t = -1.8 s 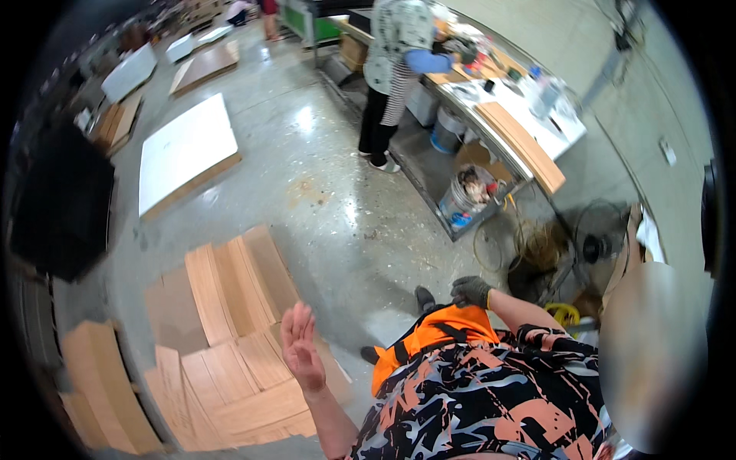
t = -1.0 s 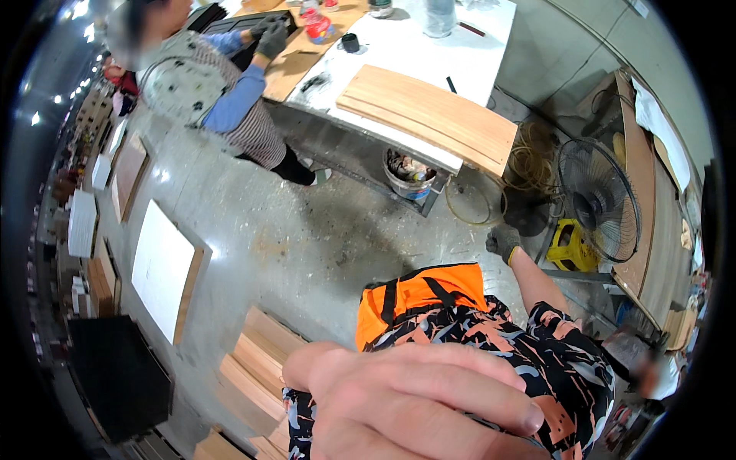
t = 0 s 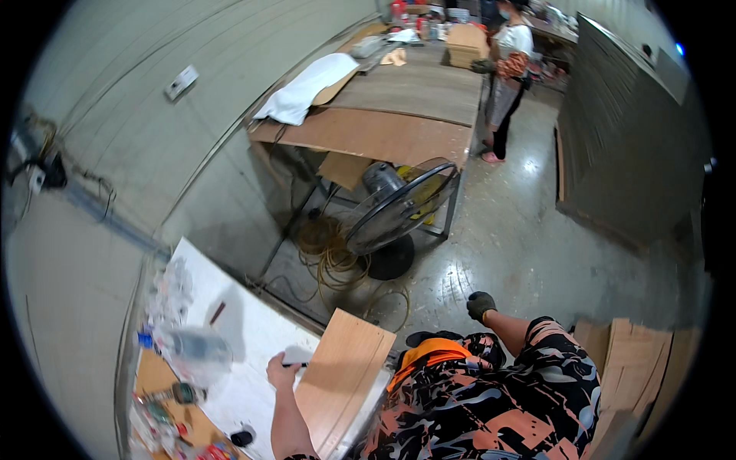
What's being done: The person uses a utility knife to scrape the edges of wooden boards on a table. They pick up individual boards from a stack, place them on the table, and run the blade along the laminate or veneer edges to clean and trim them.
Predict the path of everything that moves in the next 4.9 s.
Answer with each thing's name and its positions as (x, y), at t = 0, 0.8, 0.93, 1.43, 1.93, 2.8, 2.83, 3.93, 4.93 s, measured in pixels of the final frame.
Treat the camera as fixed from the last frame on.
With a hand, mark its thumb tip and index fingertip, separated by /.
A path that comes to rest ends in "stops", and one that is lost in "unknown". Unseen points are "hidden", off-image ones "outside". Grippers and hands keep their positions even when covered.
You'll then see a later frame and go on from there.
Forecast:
dark utility knife blade: (294, 365) (285, 356) (285, 357) (315, 356) (355, 401) (378, 310) (377, 310) (389, 334) (385, 327)
light wooden board with groove: (342, 379) (342, 379) (342, 379) (342, 379) (342, 379) (328, 387) (327, 387) (329, 382) (343, 379)
left hand: (300, 366)/(283, 355) (287, 364)/(280, 362) (288, 364)/(280, 362) (316, 364)/(307, 363) (370, 396)/(356, 394) (320, 444)/(316, 453) (320, 444)/(316, 453) (336, 360)/(325, 344) (335, 362)/(329, 346)
right hand: (468, 302)/(468, 301) (459, 314)/(461, 315) (459, 316)/(460, 317) (405, 293)/(403, 276) (382, 393)/(363, 392) (388, 314)/(392, 310) (387, 315)/(391, 310) (402, 336)/(402, 332) (401, 319)/(390, 321)

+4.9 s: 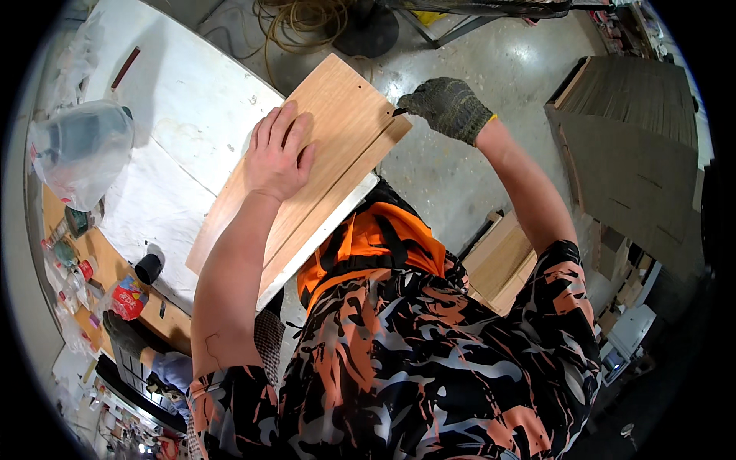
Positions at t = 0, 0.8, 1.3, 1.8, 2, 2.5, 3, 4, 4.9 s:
right hand: (425, 109)/(406, 105) (427, 98)/(398, 99) (427, 100)/(400, 99) (427, 114)/(407, 108) (424, 124)/(414, 115) (421, 129)/(419, 117) (413, 132)/(409, 121) (410, 132)/(411, 123) (405, 126)/(404, 143)

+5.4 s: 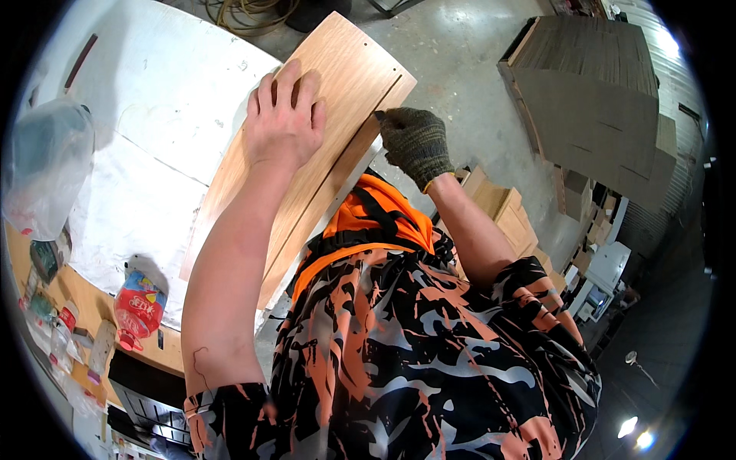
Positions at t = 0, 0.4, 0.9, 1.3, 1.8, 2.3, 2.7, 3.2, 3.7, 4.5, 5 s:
dark utility knife blade: (379, 115) (386, 104) (346, 160) (406, 91) (402, 84) (359, 141) (361, 136) (366, 129) (374, 123) (356, 153) (369, 133)
left hand: (318, 103)/(311, 74) (321, 101)/(313, 73) (320, 100)/(314, 72) (321, 101)/(311, 72) (321, 101)/(311, 73) (321, 101)/(311, 72) (288, 134)/(276, 105) (269, 188)/(260, 160) stops
right hand: (384, 117)/(383, 119) (388, 106)/(388, 116) (351, 166)/(349, 160) (408, 97)/(406, 96) (404, 84)/(403, 95) (364, 148)/(365, 148) (360, 143)/(365, 143) (368, 135)/(368, 145) (375, 129)/(375, 132) (359, 160)/(358, 165) (372, 138)/(370, 138)

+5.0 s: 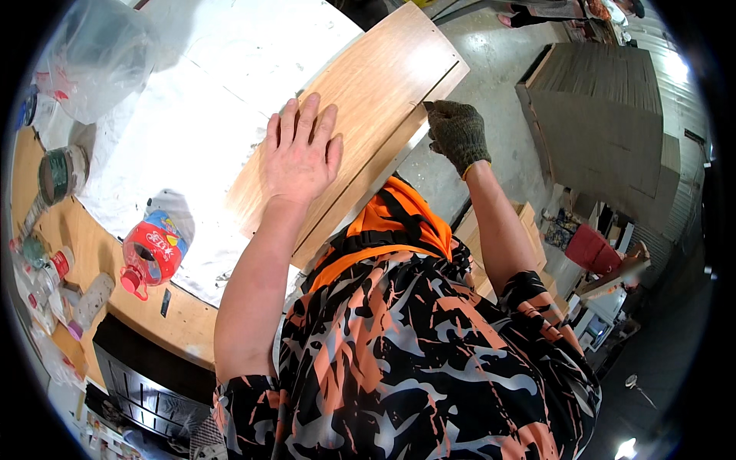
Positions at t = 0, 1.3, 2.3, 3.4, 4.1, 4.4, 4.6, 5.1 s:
dark utility knife blade: (428, 106) (426, 110) (422, 111) (409, 131) (421, 112) (421, 112) (422, 114) (410, 127)
right hand: (432, 108)/(427, 112) (427, 109)/(425, 117) (426, 113)/(422, 119) (412, 134)/(410, 134) (422, 115)/(421, 121) (423, 113)/(420, 119) (420, 114)/(417, 124) (416, 133)/(414, 133)

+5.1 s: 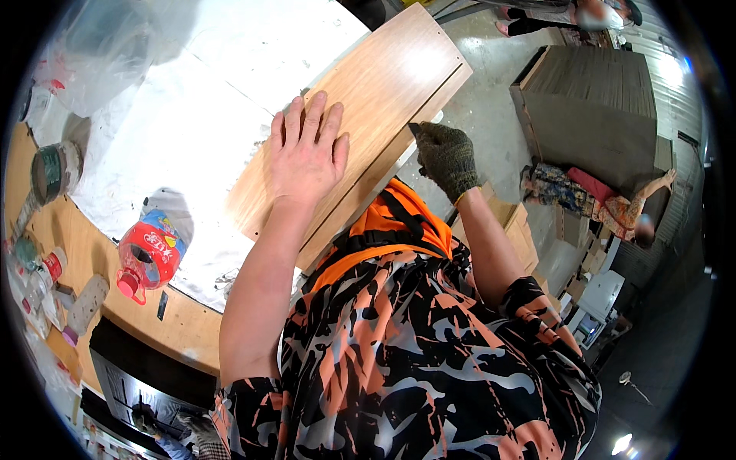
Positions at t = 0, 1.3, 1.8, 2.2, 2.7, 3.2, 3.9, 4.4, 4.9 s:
dark utility knife blade: (414, 128) (418, 123) (421, 118) (416, 126) (399, 144) (408, 133) (400, 143) (381, 171) (427, 127)
right hand: (421, 134)/(417, 134) (423, 124)/(423, 129) (426, 126)/(424, 133) (418, 131)/(415, 135) (401, 155)/(403, 153) (412, 139)/(411, 140) (405, 148)/(402, 148) (391, 178)/(386, 171) (435, 147)/(434, 130)

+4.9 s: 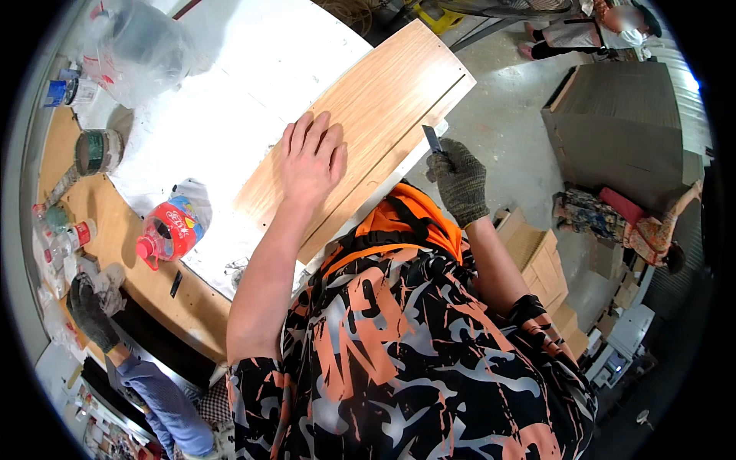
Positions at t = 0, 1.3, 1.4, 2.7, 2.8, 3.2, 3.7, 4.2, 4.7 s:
dark utility knife blade: (431, 138) (378, 136) (388, 130) (371, 135) (357, 138) (304, 194) (290, 235) stops
light wooden board with groove: (358, 136) (358, 136) (358, 136) (358, 136) (358, 136) (338, 153) stops
left hand: (343, 146)/(339, 127) (314, 255)/(292, 261) (303, 253)/(283, 256) (291, 233)/(268, 237) (310, 252)/(286, 268) (329, 219)/(313, 256) (327, 209)/(309, 249) stops
right hand: (438, 157)/(438, 141) (393, 138)/(382, 127) (402, 134)/(394, 121) (387, 138)/(378, 126) (376, 137)/(363, 127) (321, 184)/(304, 183) (303, 220)/(287, 229) stops

